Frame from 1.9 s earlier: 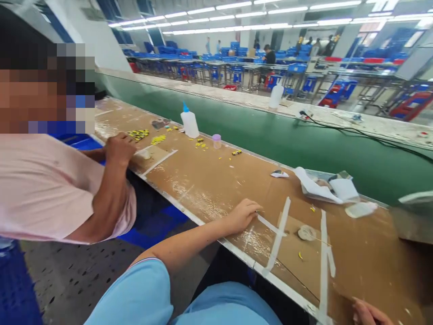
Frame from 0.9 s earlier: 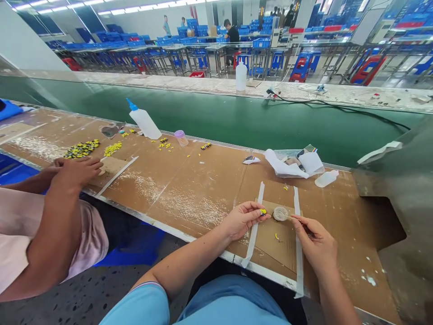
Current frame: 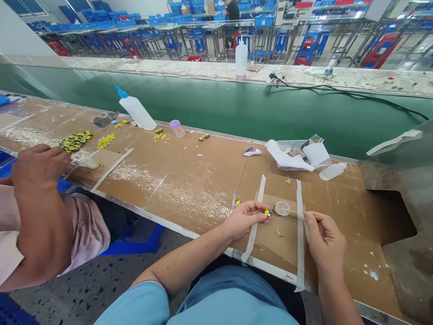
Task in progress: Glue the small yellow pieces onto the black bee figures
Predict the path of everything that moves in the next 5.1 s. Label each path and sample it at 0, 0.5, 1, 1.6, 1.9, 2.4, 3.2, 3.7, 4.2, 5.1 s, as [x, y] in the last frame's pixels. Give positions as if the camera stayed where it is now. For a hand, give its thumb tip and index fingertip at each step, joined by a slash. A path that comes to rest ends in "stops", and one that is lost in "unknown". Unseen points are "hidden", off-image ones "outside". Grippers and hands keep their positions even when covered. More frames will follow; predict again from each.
thin wooden glue stick: [295, 212] [284, 217] [282, 220] [292, 212] [292, 213] [285, 217] [284, 217] [285, 217] [291, 211] [292, 210]
right hand: [308, 216]/[303, 218] [297, 222]/[293, 223] [291, 223]/[288, 224] [306, 218]/[303, 219] [301, 216]/[299, 218] [300, 221]/[296, 224] [298, 222]/[295, 224] [301, 222]/[296, 224] [302, 216]/[301, 216] [273, 228]/[271, 228]

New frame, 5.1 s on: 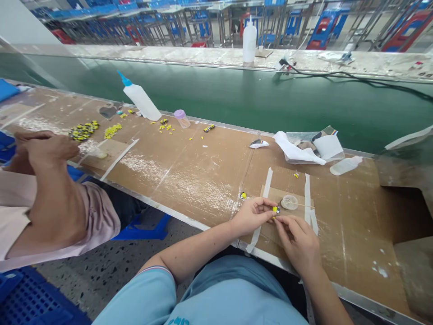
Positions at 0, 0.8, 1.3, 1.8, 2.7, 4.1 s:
black and yellow bee figure: [276, 210] [277, 211] [277, 214] [278, 218] [277, 220] [277, 215]
left hand: [282, 216]/[277, 208] [281, 215]/[278, 208] [281, 215]/[279, 211] [282, 221]/[282, 216] [281, 220]/[279, 216] [281, 216]/[283, 214]
right hand: [279, 221]/[277, 221] [279, 220]/[278, 221] [288, 220]/[287, 222] [286, 220]/[284, 223] [284, 225]/[279, 220] [281, 222]/[278, 216]

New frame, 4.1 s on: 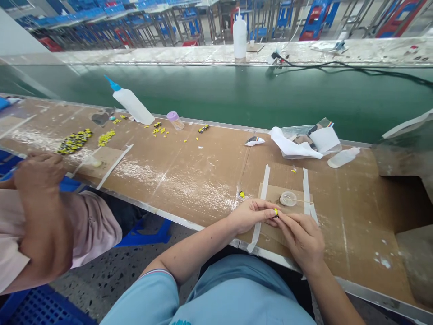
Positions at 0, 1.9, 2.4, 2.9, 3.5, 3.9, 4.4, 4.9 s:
black and yellow bee figure: [276, 213] [281, 220] [284, 225] [286, 230] [287, 227] stops
black and yellow bee figure: [242, 195] [242, 195] [242, 195] [242, 195] [259, 199] [275, 203] stops
thin wooden glue stick: [298, 200] [298, 200] [298, 200] [298, 200] [300, 201] [296, 202] [297, 205] [290, 207]
left hand: [279, 214]/[281, 211] [271, 226]/[279, 222] unknown
right hand: [281, 220]/[277, 213] [288, 231]/[277, 223] unknown

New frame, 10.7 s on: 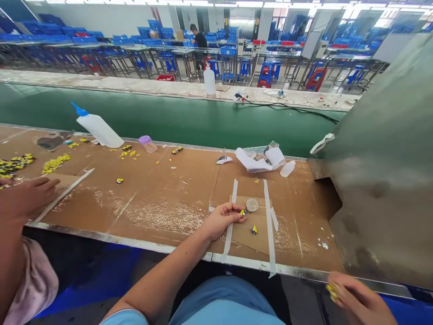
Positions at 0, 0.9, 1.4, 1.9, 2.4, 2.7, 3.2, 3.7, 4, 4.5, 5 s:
black and yellow bee figure: [254, 229] [254, 229] [254, 229] [258, 227] [292, 217] [288, 216] stops
black and yellow bee figure: [243, 213] [243, 213] [243, 213] [242, 213] [242, 213] [244, 215] [244, 215] [246, 218] [245, 216] [245, 218] [247, 223]
bunch of small yellow pieces: [332, 292] [264, 219] stops
left hand: [245, 216]/[243, 210] [246, 215]/[244, 211] [244, 215]/[244, 211] [244, 214]/[244, 211] [242, 214]/[243, 210] [244, 216]/[245, 213] [245, 217]/[245, 214] [248, 219]/[249, 216] [246, 218]/[247, 214] [247, 219]/[248, 215] [247, 223]/[250, 220]
right hand: [328, 275]/[324, 271] [261, 219]/[259, 218] [266, 226]/[263, 219] [258, 231]/[256, 227] [292, 220]/[294, 219] [284, 223]/[285, 223] [260, 223]/[261, 228] [246, 225]/[246, 229] [247, 227]/[245, 228] [249, 227]/[247, 230] [253, 225]/[253, 228]

